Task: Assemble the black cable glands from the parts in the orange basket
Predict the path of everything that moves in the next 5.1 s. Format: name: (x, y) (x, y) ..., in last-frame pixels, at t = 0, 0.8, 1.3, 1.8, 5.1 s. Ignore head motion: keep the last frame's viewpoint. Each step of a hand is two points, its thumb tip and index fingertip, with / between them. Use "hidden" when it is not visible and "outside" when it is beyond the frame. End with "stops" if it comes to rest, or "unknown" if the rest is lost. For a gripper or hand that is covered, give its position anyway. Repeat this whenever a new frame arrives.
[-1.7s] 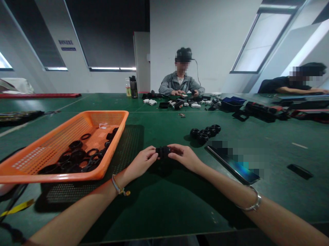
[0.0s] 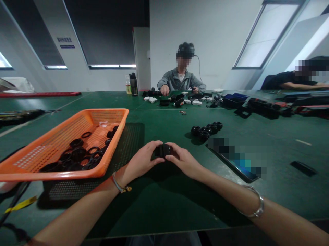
black cable gland: (163, 151) (162, 155) (162, 155) (163, 154) (196, 130)
left hand: (165, 158)/(163, 145) (152, 145)/(159, 154) unknown
right hand: (166, 157)/(162, 148) (162, 163)/(159, 151) (163, 162)/(158, 149) (162, 160)/(159, 151) (174, 149)/(169, 145)

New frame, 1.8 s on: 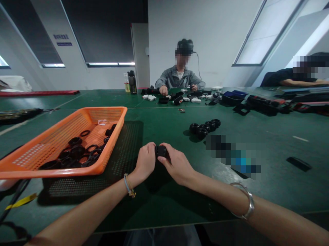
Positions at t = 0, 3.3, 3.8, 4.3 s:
black cable gland: (161, 152) (194, 127) stops
left hand: (151, 145)/(156, 153) (95, 141)/(88, 143) (74, 148)/(70, 147) (111, 127)/(114, 126)
right hand: (160, 157)/(158, 149) (173, 147)/(168, 142) stops

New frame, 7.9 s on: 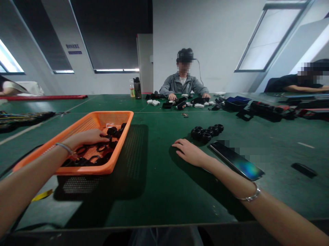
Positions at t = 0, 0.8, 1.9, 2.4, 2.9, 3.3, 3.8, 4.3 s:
black cable gland: (112, 132) (171, 145) (167, 151) stops
left hand: (111, 139)/(107, 144) (169, 159)/(171, 151) (162, 158)/(162, 147) (162, 151)/(164, 145) (161, 153)/(162, 148) (161, 156)/(161, 150) stops
right hand: (176, 151)/(171, 146) (174, 146)/(167, 144) (171, 158)/(165, 145) (171, 157)/(166, 143) (172, 156)/(167, 144) (171, 156)/(166, 146) (172, 158)/(165, 146) (172, 157)/(168, 147)

